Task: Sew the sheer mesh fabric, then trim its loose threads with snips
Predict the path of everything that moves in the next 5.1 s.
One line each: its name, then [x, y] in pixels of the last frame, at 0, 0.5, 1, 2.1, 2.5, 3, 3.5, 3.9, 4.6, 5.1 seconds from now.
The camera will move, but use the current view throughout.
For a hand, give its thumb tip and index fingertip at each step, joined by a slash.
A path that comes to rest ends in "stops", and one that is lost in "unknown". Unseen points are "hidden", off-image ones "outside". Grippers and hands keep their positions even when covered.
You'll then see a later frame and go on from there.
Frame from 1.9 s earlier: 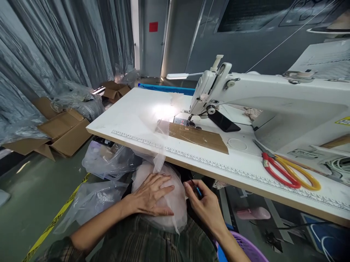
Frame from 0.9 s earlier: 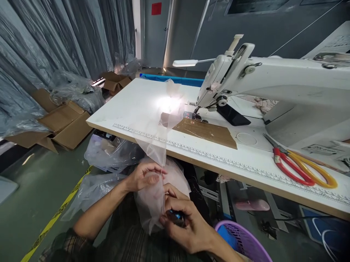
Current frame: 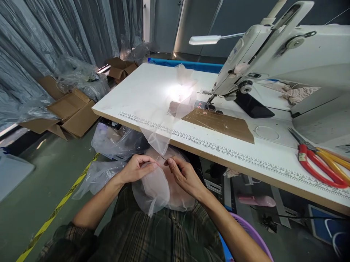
sheer pale pink mesh fabric: [159, 167] [160, 167] [166, 165] [171, 165] [169, 168] [166, 170] [167, 168] [170, 169] [174, 170] [168, 166]
blue-handled thread snips: [166, 162] [171, 168] [206, 183] [182, 197] [176, 168] [171, 163] [179, 166] [197, 192] [175, 148] [187, 146]
left hand: [159, 165]/[160, 168] [162, 168]/[163, 170] [177, 205]/[185, 179] [169, 162]/[173, 161] [168, 167]/[168, 167] [166, 166]/[165, 167] [169, 168]/[167, 169] [169, 170]/[166, 170] [169, 172]/[168, 177] [155, 151]/[152, 153]
right hand: [166, 159]/[164, 168] [162, 168]/[164, 172] [192, 174]/[196, 175] [169, 194]/[166, 198] [175, 171]/[171, 179] [172, 160]/[169, 169] [169, 166]/[169, 170] [182, 186]/[187, 197] [166, 145]/[175, 159] [178, 141]/[179, 155]

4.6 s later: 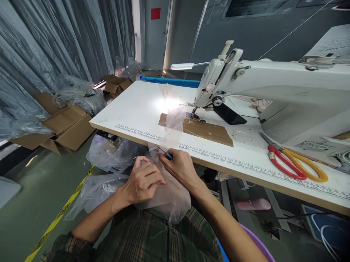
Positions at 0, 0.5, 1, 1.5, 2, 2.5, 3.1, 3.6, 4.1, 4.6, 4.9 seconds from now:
sheer pale pink mesh fabric: [167, 175] [162, 171] [164, 173] [162, 172] [162, 173] [158, 173] [157, 173] [165, 173] [159, 163] [164, 161] [162, 169]
blue-handled thread snips: [166, 154] [177, 152] [178, 162] [175, 186] [176, 176] [160, 162] [157, 167] [191, 187] [172, 162] [181, 179] [178, 212]
left hand: [162, 177]/[161, 182] [149, 159]/[146, 161] [158, 172]/[162, 174] [158, 162]/[162, 162] [159, 169]/[156, 170] [155, 169]/[155, 171] [155, 169]/[155, 172] [169, 170]/[170, 164] unknown
right hand: [158, 152]/[167, 164] [168, 148]/[170, 161] [165, 157]/[168, 171] [162, 183]/[159, 187] [167, 172]/[165, 181] [159, 160]/[159, 171] [158, 164]/[161, 178] [178, 182]/[182, 189] [163, 162]/[166, 154] [166, 172]/[165, 174] [164, 207]/[162, 212]

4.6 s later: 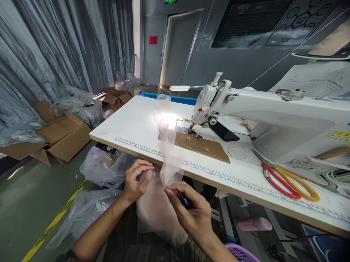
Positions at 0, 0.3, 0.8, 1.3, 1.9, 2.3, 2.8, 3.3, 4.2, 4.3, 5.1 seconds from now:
sheer pale pink mesh fabric: [165, 178] [163, 187] [161, 192] [159, 192] [158, 193] [160, 189] [163, 183] [160, 182] [162, 183] [164, 186] [160, 189]
blue-handled thread snips: [184, 199] [182, 237] [172, 194] [161, 189] [159, 188] [171, 202] [199, 196] [173, 201] [179, 217] [183, 224] [176, 199]
left hand: [151, 172]/[155, 171] [161, 180]/[172, 179] [161, 193]/[162, 191] [157, 189]/[158, 191] [157, 188]/[156, 192] [162, 189]/[164, 192] [178, 238]/[181, 204] [150, 186]/[154, 183] [155, 180]/[163, 178] [154, 189]/[160, 188] [160, 187]/[161, 189]
right hand: [168, 190]/[167, 194] [166, 231]/[165, 238] [172, 196]/[171, 208] [162, 185]/[160, 199] [160, 184]/[158, 195] [160, 203]/[163, 205] [185, 188]/[184, 187] [163, 192]/[161, 196] [168, 208]/[169, 213] [170, 218]/[173, 222] [167, 199]/[169, 206]

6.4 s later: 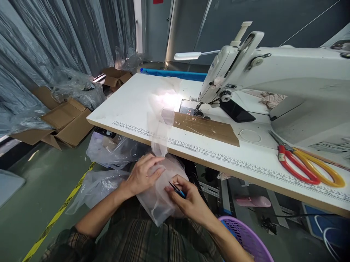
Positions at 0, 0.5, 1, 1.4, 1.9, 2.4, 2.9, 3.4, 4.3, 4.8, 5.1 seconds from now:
sheer pale pink mesh fabric: [161, 171] [161, 161] [160, 164] [165, 174] [161, 176] [159, 175] [159, 176] [163, 169] [162, 173] [161, 171] [159, 172]
blue-handled thread snips: [178, 191] [180, 162] [178, 202] [177, 225] [168, 171] [166, 172] [167, 168] [198, 178] [178, 215] [167, 175] [159, 170]
left hand: [162, 170]/[165, 164] [180, 210]/[191, 187] [147, 166]/[153, 160] [163, 171]/[168, 174] [162, 171]/[163, 172] [159, 169]/[159, 172] [160, 170]/[160, 172] [175, 210]/[179, 185] [157, 166]/[164, 164] [158, 175]/[161, 175] [155, 173]/[159, 174]
right hand: [165, 186]/[172, 191] [169, 156]/[170, 165] [167, 199]/[169, 206] [171, 228]/[170, 229] [168, 166]/[165, 177] [167, 167]/[165, 179] [165, 170]/[163, 178] [185, 173]/[188, 175] [169, 219]/[167, 223] [168, 174]/[166, 185] [159, 166]/[161, 179]

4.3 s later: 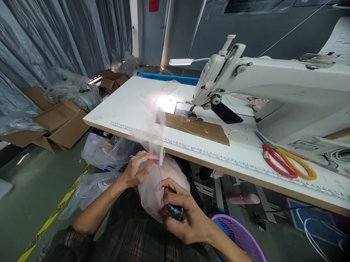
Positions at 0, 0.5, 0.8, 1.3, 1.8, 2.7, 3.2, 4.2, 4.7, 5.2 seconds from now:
sheer pale pink mesh fabric: [159, 171] [158, 170] [156, 170] [155, 172] [159, 170] [161, 173] [158, 171] [157, 172] [163, 173] [162, 164]
blue-handled thread snips: [174, 210] [163, 173] [156, 168] [154, 170] [180, 194] [175, 171] [173, 178] [156, 171] [189, 189] [175, 157]
left hand: [155, 164]/[160, 162] [155, 173]/[158, 173] [153, 171]/[156, 173] [153, 169]/[152, 177] [163, 171]/[163, 171] [164, 177]/[162, 170] [157, 172]/[158, 174] [156, 172]/[154, 176] [164, 176]/[167, 169] [171, 200]/[176, 190]
right hand: [166, 215]/[164, 218] [165, 172]/[163, 183] [156, 165]/[158, 178] [154, 167]/[155, 178] [163, 192]/[175, 196] [161, 170]/[162, 177] [163, 176]/[161, 182] [157, 168]/[163, 181] [175, 184]/[180, 192] [165, 151]/[163, 160]

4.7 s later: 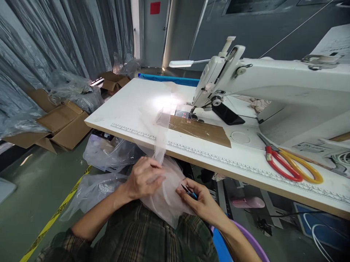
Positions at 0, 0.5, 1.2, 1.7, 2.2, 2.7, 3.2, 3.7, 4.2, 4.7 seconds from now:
sheer pale pink mesh fabric: [163, 175] [162, 166] [160, 171] [158, 171] [156, 173] [158, 172] [161, 175] [161, 173] [171, 176] [175, 172]
blue-handled thread snips: [190, 192] [175, 159] [174, 205] [163, 169] [159, 169] [167, 178] [200, 182] [178, 165] [209, 167] [207, 173]
left hand: [164, 178]/[167, 172] [171, 203]/[177, 193] [159, 174]/[165, 172] [156, 170]/[160, 172] [156, 169]/[159, 173] [159, 171]/[162, 174] [153, 161]/[154, 157] [162, 163]/[160, 166] [182, 168]/[184, 158] [181, 155]/[187, 157]
right hand: [175, 187]/[181, 194] [165, 153]/[163, 162] [166, 209]/[170, 211] [163, 162]/[161, 174] [160, 166]/[161, 179] [157, 181]/[163, 183] [184, 178]/[189, 179] [162, 163]/[162, 162] [196, 157]/[188, 162] [187, 168]/[187, 165]

